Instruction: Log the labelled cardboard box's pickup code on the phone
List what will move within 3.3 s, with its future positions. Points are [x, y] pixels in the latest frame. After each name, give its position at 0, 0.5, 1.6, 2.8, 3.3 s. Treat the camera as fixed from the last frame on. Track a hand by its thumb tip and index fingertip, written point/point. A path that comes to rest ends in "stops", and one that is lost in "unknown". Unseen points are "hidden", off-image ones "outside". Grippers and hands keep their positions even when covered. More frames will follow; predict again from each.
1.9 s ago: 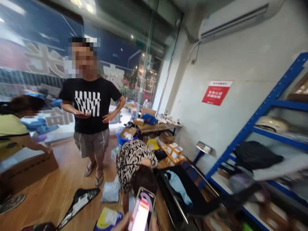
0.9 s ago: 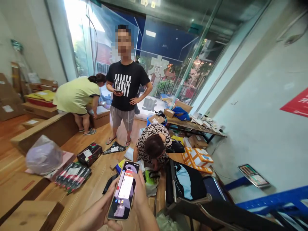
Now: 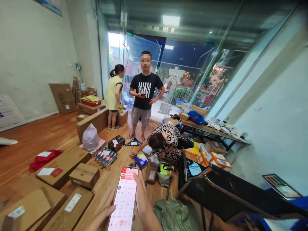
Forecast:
smartphone: [124, 201] [123, 197] [133, 201] [134, 216] [129, 219]
left hand: [113, 202]/[114, 185] [118, 225]/[112, 183] outside/[117, 187] outside/[118, 194] outside/[113, 199]
right hand: [135, 173]/[131, 173] [131, 200]/[127, 181] [136, 208]/[133, 186] [145, 202]/[134, 199] [147, 206]/[130, 199]

